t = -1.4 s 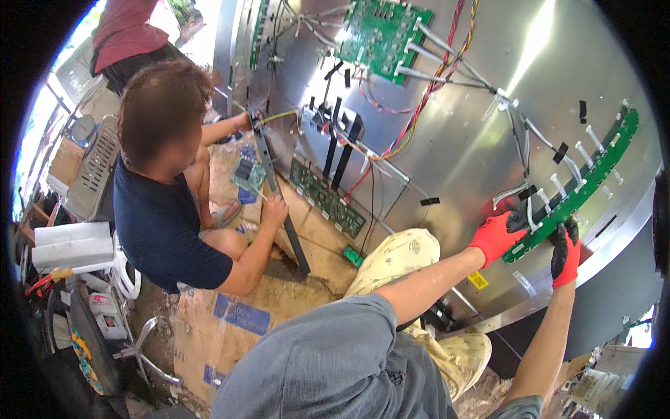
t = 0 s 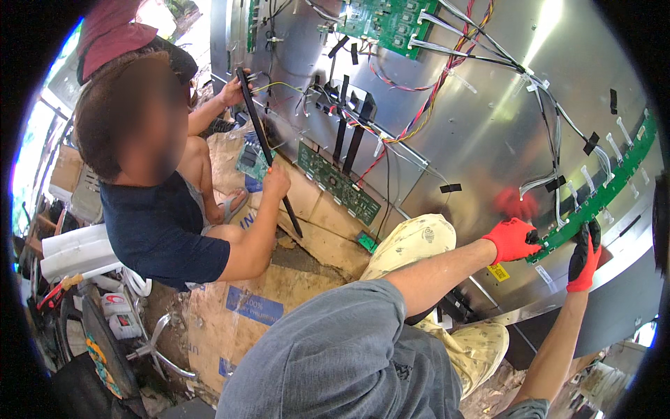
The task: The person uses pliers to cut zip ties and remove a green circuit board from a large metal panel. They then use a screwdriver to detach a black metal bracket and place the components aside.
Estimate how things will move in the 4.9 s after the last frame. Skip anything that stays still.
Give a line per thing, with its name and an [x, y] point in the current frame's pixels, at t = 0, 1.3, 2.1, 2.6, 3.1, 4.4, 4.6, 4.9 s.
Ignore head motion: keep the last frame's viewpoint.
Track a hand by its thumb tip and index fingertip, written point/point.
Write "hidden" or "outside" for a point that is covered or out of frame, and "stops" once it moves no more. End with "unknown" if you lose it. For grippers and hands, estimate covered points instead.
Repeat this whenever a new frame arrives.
long narrow green circuit board: [607, 193] [604, 196] [593, 198] [594, 200] [618, 186] [612, 187] [608, 177] [613, 178]
left hand: [538, 251]/[527, 247] [538, 249]/[531, 246] [523, 236]/[522, 239] [525, 235]/[524, 240] [560, 237]/[559, 214] [536, 216]/[534, 208] [540, 209]/[545, 194] [600, 191]/[603, 158]
right hand: [586, 229]/[586, 216] [585, 230]/[585, 218] [563, 257]/[571, 241] [555, 239]/[560, 219] [555, 239]/[564, 227] [550, 235]/[559, 226] [556, 230]/[569, 217] [589, 205]/[597, 194]

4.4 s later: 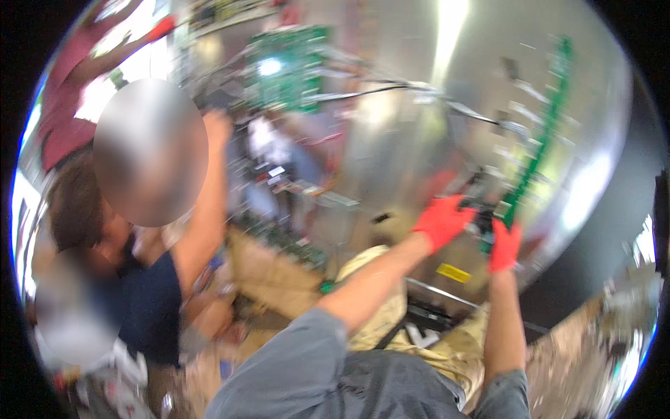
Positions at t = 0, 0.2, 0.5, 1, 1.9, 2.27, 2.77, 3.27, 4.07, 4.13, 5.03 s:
left hand: [471, 211]/[469, 204] [470, 204]/[471, 188] [524, 160]/[519, 126] [525, 162]/[514, 150] [517, 167]/[505, 147] [497, 160]/[494, 136] [533, 113]/[531, 93] [543, 117]/[544, 97] [525, 137]/[527, 116] [521, 142]/[525, 117] [543, 153]/[536, 134]
right hand: [495, 220]/[504, 207] [496, 215]/[507, 196] [522, 177]/[528, 162] [538, 144]/[532, 137] [545, 143]/[540, 136] [537, 148]/[532, 137] [537, 144]/[529, 133] [549, 130]/[549, 124] [551, 131]/[549, 125] [546, 132]/[545, 126] [559, 138]/[558, 129]

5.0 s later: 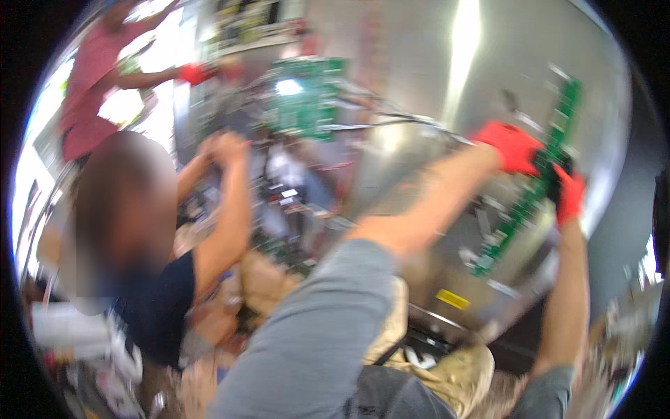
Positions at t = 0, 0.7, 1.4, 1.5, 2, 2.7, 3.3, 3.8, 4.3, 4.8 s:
long narrow green circuit board: [541, 176] [527, 173] [537, 173] [536, 174] [532, 174] [529, 169] [523, 184] [522, 187] [518, 184] [516, 181]
left hand: [534, 180]/[529, 162] [500, 208]/[504, 187] [505, 212]/[502, 199] [507, 209]/[504, 197] [486, 240]/[493, 213] [494, 229]/[490, 213] [463, 262]/[468, 233] [459, 280]/[468, 260] [462, 279]/[463, 265] [449, 281]/[445, 272]
right hand: [553, 164]/[553, 155] [533, 172]/[540, 156] [536, 194]/[541, 175] [536, 192]/[543, 175] [525, 213]/[538, 195] [510, 228]/[513, 219] [502, 237]/[504, 223] [493, 248]/[497, 232] [474, 276]/[477, 262] [473, 280]/[479, 273]

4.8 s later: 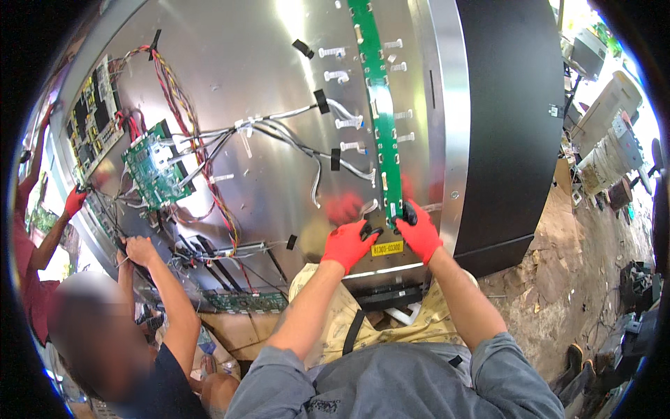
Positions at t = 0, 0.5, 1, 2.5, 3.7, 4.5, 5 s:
long narrow green circuit board: [381, 107] [371, 99] [376, 96] [473, 164] [446, 240] [406, 263] [415, 279]
left hand: [375, 235]/[367, 228] [393, 196]/[377, 185] [402, 190]/[377, 177] [287, 48]/[302, 42] [261, 285]/[272, 298] [340, 321]/[335, 322] [342, 323]/[335, 325]
right hand: [397, 220]/[399, 210] [382, 242]/[388, 217] [370, 13]/[379, 8] [516, 97]/[509, 75] [488, 171]/[482, 150] [428, 240]/[425, 232] [452, 253]/[445, 242]

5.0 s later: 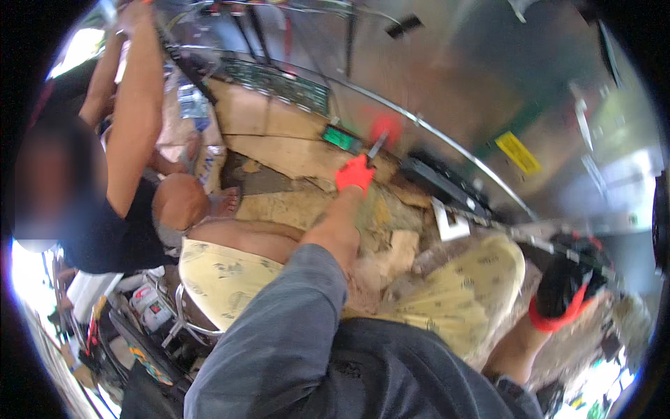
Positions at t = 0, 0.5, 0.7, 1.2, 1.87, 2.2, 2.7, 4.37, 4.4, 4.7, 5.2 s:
long narrow green circuit board: [523, 238] [533, 243] [538, 240] [536, 240] [530, 255] [530, 245] [527, 224] [542, 211] [542, 212] [544, 201] [552, 204]
left hand: [374, 169]/[364, 164] [379, 164]/[374, 165] [373, 174]/[377, 179] [382, 162]/[381, 160] [395, 158]/[385, 158] [348, 146]/[347, 151] [277, 59]/[285, 76] [299, 142]/[305, 141] [293, 139]/[300, 137] [261, 137]/[267, 130] [241, 123]/[243, 124]
right hand: [585, 278]/[589, 254] [581, 278]/[584, 255] [583, 269]/[588, 247] [585, 271]/[592, 248] [574, 289]/[578, 264] [575, 274]/[586, 251] [579, 253]/[592, 229] [600, 224]/[601, 209] [600, 226]/[600, 211] [602, 212]/[599, 197] [607, 214]/[604, 200]

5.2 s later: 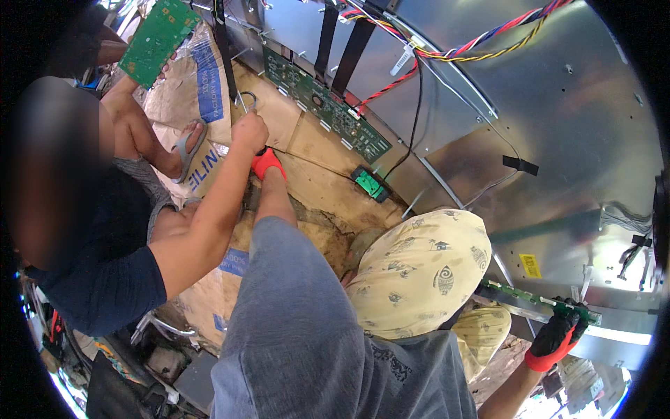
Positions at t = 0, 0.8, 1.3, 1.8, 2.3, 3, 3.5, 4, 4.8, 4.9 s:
long narrow green circuit board: [541, 301] [539, 299] [540, 298] [539, 296] [537, 296] [530, 262] [533, 268] [545, 281] stops
left hand: [257, 125]/[258, 127] [276, 155]/[281, 154] [292, 129]/[296, 128] [301, 82]/[296, 84] [310, 133]/[309, 135] [346, 172]/[360, 179] [309, 199]/[313, 207] [458, 358]/[468, 335] [489, 344]/[502, 330] [489, 346]/[503, 331]
right hand: [574, 319]/[575, 308] [573, 315]/[577, 302] [574, 316]/[577, 303] [574, 314]/[577, 301] [569, 315]/[571, 303] [567, 264]/[581, 257] [570, 275]/[594, 274] [526, 316]/[523, 299] [479, 301]/[486, 293] [481, 299]/[488, 291]

